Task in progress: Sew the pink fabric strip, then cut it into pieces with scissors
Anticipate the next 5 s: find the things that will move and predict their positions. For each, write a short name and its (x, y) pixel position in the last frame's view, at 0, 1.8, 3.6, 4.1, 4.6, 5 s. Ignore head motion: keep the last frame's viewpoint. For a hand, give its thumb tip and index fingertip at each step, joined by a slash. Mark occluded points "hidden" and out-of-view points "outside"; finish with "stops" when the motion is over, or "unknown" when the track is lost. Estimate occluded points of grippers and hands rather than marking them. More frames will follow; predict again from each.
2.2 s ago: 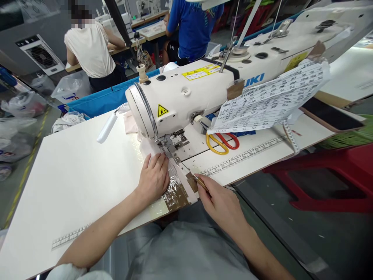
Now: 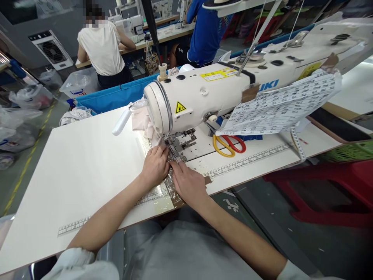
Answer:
red and yellow scissors: (228, 144) hidden hidden (188, 141) (207, 156) (234, 255)
pink fabric strip: (147, 127) (150, 122) (137, 112) (137, 112) (147, 122) (151, 170)
left hand: (167, 159)/(169, 149) (159, 135)/(159, 134) (152, 127)/(157, 123) (152, 126)/(156, 124) (141, 129)/(144, 127) (147, 204)/(150, 202)

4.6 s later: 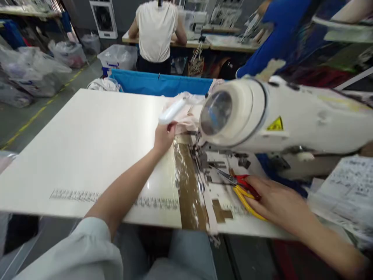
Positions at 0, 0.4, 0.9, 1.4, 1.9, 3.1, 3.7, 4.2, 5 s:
red and yellow scissors: (240, 187) outside outside outside outside outside outside outside outside
pink fabric strip: (184, 119) (182, 178) (172, 246) (169, 241) (167, 230) outside outside (195, 236) (187, 204)
left hand: (173, 124)/(177, 124) (161, 214)/(165, 213) outside outside outside outside outside outside outside
right hand: (238, 187)/(250, 191) outside outside outside outside outside outside outside outside

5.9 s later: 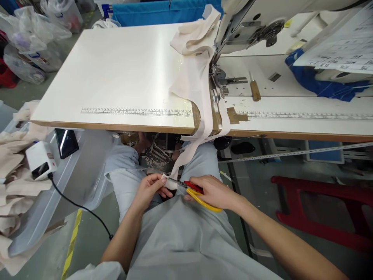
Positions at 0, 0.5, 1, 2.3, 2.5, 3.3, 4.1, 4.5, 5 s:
red and yellow scissors: (190, 190) (190, 189) (198, 194) (231, 195) (235, 196) (190, 187) (182, 188) (188, 190) (221, 199)
pink fabric strip: (198, 93) (201, 90) (208, 87) (149, 107) (156, 101) (159, 111) (159, 111) (164, 102) (156, 98)
left hand: (168, 178)/(168, 183) (172, 179)/(170, 184) (193, 149)/(192, 151) (155, 154)/(155, 158) (164, 157)/(165, 160) (162, 178)/(161, 182) (161, 182)/(159, 186) (161, 176)/(165, 172) (144, 156)/(148, 159)
right hand: (184, 197)/(201, 192) (182, 194)/(199, 191) (191, 192)/(202, 196) unknown

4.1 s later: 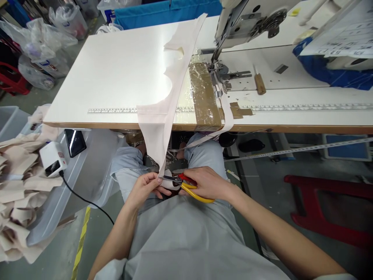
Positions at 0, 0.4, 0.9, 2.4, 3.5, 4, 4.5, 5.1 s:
red and yellow scissors: (185, 184) (191, 186) (226, 195) (194, 188) (226, 196) (248, 200) (264, 203) (194, 185)
pink fabric strip: (161, 109) (165, 101) (158, 97) (133, 95) (133, 100) (141, 114) (150, 107) (164, 113)
left hand: (165, 178)/(163, 183) (164, 172)/(169, 169) (148, 154)/(152, 157) (171, 176)/(168, 182) (145, 73)/(143, 67) (133, 119)/(135, 127) (157, 167)/(160, 168) (165, 178)/(165, 183)
right hand: (179, 191)/(193, 184) (184, 190)/(199, 188) (210, 195)/(225, 201) (186, 196)/(203, 192) (210, 190)/(214, 197) unknown

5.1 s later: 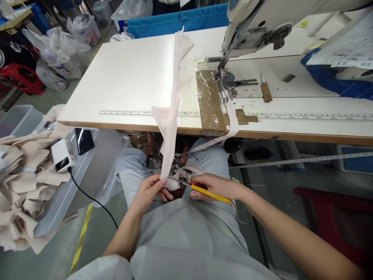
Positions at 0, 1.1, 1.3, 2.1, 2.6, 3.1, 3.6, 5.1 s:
red and yellow scissors: (197, 188) (185, 184) (189, 185) (212, 192) (200, 194) (193, 192) (189, 192) hidden
pink fabric strip: (170, 117) (169, 114) (170, 110) (173, 103) (173, 105) (171, 107) (171, 107) (150, 123)
left hand: (169, 179)/(168, 184) (167, 180)/(166, 186) (163, 173)/(162, 168) (142, 173)/(142, 171) (170, 181)/(171, 185) (167, 180)/(169, 187) (166, 181)/(168, 188) (145, 138)/(143, 143)
right hand: (189, 194)/(203, 191) (179, 189)/(193, 185) (183, 188)/(199, 186) (200, 194)/(214, 196) (190, 197)/(201, 197) (184, 199)/(199, 196) (180, 199)/(198, 195) unknown

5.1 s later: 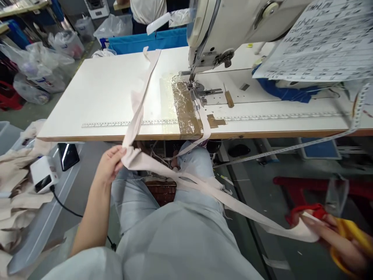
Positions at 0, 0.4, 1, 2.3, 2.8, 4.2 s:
red and yellow scissors: hidden (215, 204) (172, 192) (186, 195) (203, 199) (185, 204)
pink fabric strip: (134, 132) (135, 122) (138, 122) (139, 110) (124, 104) (119, 119)
left hand: (128, 148)/(127, 153) (154, 185)/(154, 188) (149, 191)/(150, 195) (152, 181)/(160, 177) (130, 171)/(130, 176) (161, 198)/(160, 201)

